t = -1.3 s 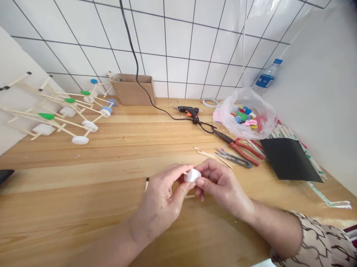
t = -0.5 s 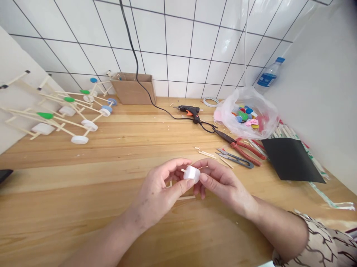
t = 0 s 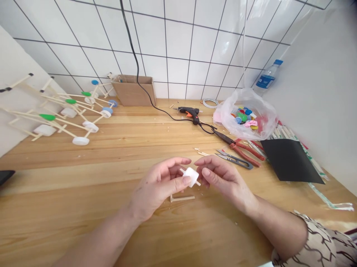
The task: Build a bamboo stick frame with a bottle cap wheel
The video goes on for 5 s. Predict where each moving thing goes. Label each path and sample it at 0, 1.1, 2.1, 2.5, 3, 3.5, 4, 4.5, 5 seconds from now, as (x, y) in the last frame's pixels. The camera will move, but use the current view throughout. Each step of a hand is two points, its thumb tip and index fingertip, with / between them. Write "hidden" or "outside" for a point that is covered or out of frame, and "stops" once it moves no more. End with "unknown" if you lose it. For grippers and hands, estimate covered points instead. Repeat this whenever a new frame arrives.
white bottle cap: (189, 175) (193, 182) (190, 174) (190, 176) (189, 172) (190, 171) (190, 172) (180, 160) (181, 163)
translucent white cap with bamboo axle: (194, 179) (197, 187) (198, 175) (198, 178) (196, 173) (196, 173) (196, 175) (195, 175) (201, 167)
left hand: (194, 177)/(192, 163) (195, 177)/(196, 166) (196, 179)/(196, 170) (195, 182)/(197, 172) (195, 177)/(193, 163) (194, 174)/(195, 167) (193, 177)/(195, 170) (184, 165)/(185, 161) (186, 167)/(184, 163)
right hand: (203, 170)/(197, 169) (198, 190)/(193, 179) (195, 183)/(191, 175) (194, 185)/(191, 177) (193, 180)/(191, 171) (195, 177)/(193, 171) (191, 184)/(191, 173) (194, 179)/(192, 177) (203, 171)/(198, 165)

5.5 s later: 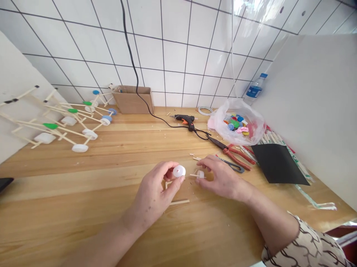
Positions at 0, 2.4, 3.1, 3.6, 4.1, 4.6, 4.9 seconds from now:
translucent white cap with bamboo axle: (200, 176) (194, 180) (194, 180) (194, 179) (196, 175) (195, 182) (195, 182)
white bottle cap: hidden (230, 120) (181, 176) (175, 168) (177, 172) (183, 178) (182, 180)
left hand: (180, 175)/(181, 171) (175, 180)/(186, 174) (186, 182)/(185, 169) (183, 174)/(181, 165) (184, 175)/(184, 172) (190, 184)/(189, 179) (192, 190)/(189, 177)
right hand: (198, 179)/(197, 171) (231, 117)/(227, 118) (192, 174)/(189, 166) (197, 185)/(194, 183) (194, 184)/(196, 178) (194, 191)/(197, 187) (197, 189)/(194, 183)

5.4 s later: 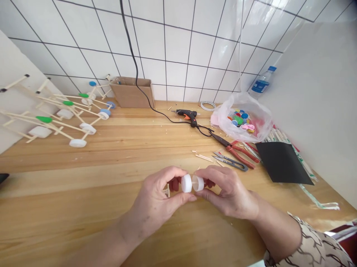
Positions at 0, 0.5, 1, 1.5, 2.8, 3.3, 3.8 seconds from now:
translucent white cap with bamboo axle: (198, 183) (199, 185) (199, 180) (196, 179) (198, 189) (197, 190) (201, 168)
white bottle cap: (186, 183) (195, 184) (203, 175) (191, 172) (194, 182) (194, 183) (181, 164)
left hand: (193, 193)/(190, 183) (196, 201)/(191, 191) (197, 194)/(196, 182) (189, 178)/(197, 177) (193, 192)/(194, 185) (194, 193)/(193, 190) (183, 168)/(183, 166)
right hand: (198, 190)/(194, 184) (195, 192)/(192, 187) (197, 191)/(192, 183) (202, 183)/(193, 173) (207, 191)/(202, 192) (206, 193)/(205, 195) (207, 173)/(205, 170)

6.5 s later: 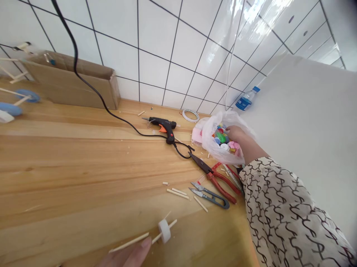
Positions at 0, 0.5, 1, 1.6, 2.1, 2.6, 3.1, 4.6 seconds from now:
translucent white cap with bamboo axle: (165, 231) (165, 231) (165, 231) (165, 231) (165, 229) (166, 227) (167, 226) (162, 260)
white bottle cap with green printed top: hidden hidden hidden (187, 201) outside outside (132, 251) outside

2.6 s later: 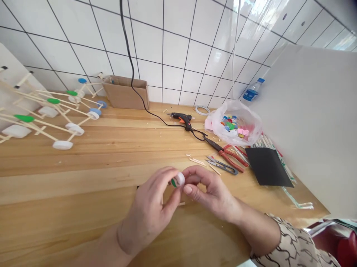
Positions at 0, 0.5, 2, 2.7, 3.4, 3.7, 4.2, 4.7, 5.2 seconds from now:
translucent white cap with bamboo axle: (191, 179) (192, 178) (192, 184) (189, 185) (187, 183) (186, 181) (186, 183) (188, 185) (190, 190)
white bottle cap with green printed top: (178, 180) (176, 174) (184, 184) (183, 182) (181, 180) (181, 178) (182, 181) (183, 181) (184, 187)
left hand: (177, 185)/(181, 175) (178, 173)/(179, 167) (184, 190)/(187, 177) (186, 186)/(190, 174) (184, 181)/(186, 172) (186, 179)/(185, 170) (185, 184)/(183, 172) (186, 183)/(185, 174) (186, 192)/(188, 180)
right hand: (184, 186)/(183, 183) (194, 182)/(189, 178) (193, 191)/(186, 176) (189, 191)/(186, 181) (195, 184)/(190, 184) (197, 184)/(191, 185) (199, 189)/(192, 190) (201, 191)/(192, 194) (201, 194)/(192, 198)

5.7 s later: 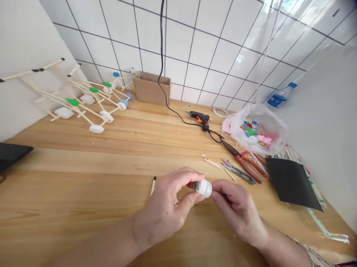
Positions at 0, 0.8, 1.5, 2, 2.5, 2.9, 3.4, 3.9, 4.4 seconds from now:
translucent white cap with bamboo axle: (208, 189) (211, 198) (206, 183) (205, 181) (206, 187) (207, 188) (207, 193) (210, 190) (209, 190)
white bottle cap with green printed top: (200, 187) (201, 197) (200, 182) (199, 181) (200, 187) (200, 187) (201, 192) (203, 189) (201, 188)
left hand: (201, 191)/(208, 180) (202, 201)/(212, 192) (201, 186)/(206, 177) (196, 184)/(204, 174) (196, 189)/(208, 181) (198, 189)/(207, 180) (197, 193)/(208, 187) (199, 193)/(209, 184) (199, 193)/(207, 186)
right hand: (211, 193)/(203, 199) (206, 197)/(207, 206) (206, 190)/(203, 180) (211, 180)/(206, 177) (210, 184)/(208, 184) (212, 186)/(210, 184) (209, 192)/(211, 187) stops

